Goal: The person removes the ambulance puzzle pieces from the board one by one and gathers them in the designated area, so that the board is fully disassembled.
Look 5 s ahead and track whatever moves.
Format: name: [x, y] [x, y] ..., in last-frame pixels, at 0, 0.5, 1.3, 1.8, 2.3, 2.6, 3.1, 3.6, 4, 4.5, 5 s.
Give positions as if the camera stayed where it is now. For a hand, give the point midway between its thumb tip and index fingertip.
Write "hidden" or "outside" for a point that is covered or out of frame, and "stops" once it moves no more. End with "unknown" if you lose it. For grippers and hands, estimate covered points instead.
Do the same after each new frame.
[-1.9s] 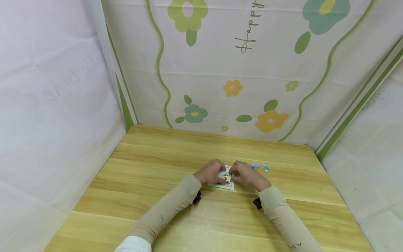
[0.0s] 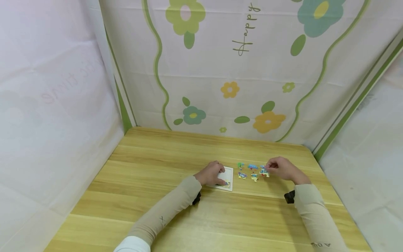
ambulance puzzle piece with dark blue stripe: hidden hidden [212, 181] [212, 181] [212, 181] [212, 181] [212, 181] [212, 181] [213, 180] [219, 177] [239, 179]
left hand: [226, 180] [226, 179] [222, 176] [213, 180] stops
right hand: [268, 171] [270, 177] [256, 173] [226, 177] [214, 179] [214, 181] [213, 182] [214, 181] [213, 179] [220, 174] [240, 177]

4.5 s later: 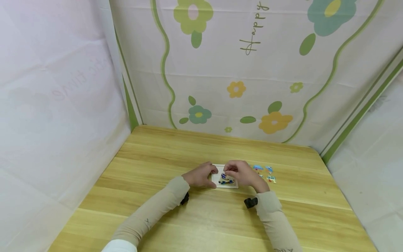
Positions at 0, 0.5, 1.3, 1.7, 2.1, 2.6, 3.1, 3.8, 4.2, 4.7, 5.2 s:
ambulance puzzle piece with dark blue stripe: [224, 176] [244, 179] [248, 185] stops
yellow and blue ambulance puzzle edge piece: [223, 183] [223, 183] [223, 183] [223, 183] [223, 183] [223, 183] [223, 183] [223, 182] [224, 181] [224, 182] [238, 182]
left hand: [217, 182] [218, 182] [218, 182] [217, 182] [217, 181] [218, 181] [218, 182] [225, 185] stops
right hand: [225, 174] [246, 178] [249, 183] [249, 182] [241, 179] [228, 182] [227, 184] [227, 185] [228, 184] [228, 181] [242, 181]

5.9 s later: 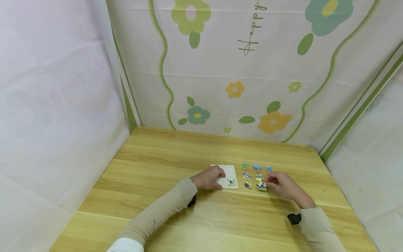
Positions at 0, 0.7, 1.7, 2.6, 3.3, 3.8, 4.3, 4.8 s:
ambulance puzzle corner piece with blue wheel: [231, 183] [231, 183] [231, 183] [231, 183] [231, 182] [232, 182] [232, 181] [243, 180]
right hand: [267, 186] [265, 188] [237, 180] [232, 182] [232, 182] [233, 180] [234, 179] [245, 177]

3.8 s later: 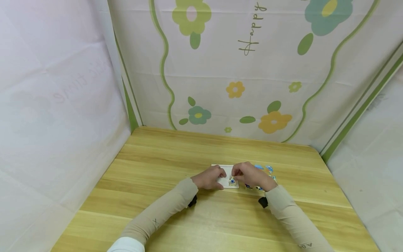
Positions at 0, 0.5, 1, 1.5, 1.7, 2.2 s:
ambulance puzzle corner piece with blue wheel: [232, 181] [233, 180] [244, 180] [268, 181] [274, 183] [275, 188]
right hand: [234, 180] [234, 178] [246, 177] [271, 178] [277, 180] [277, 185]

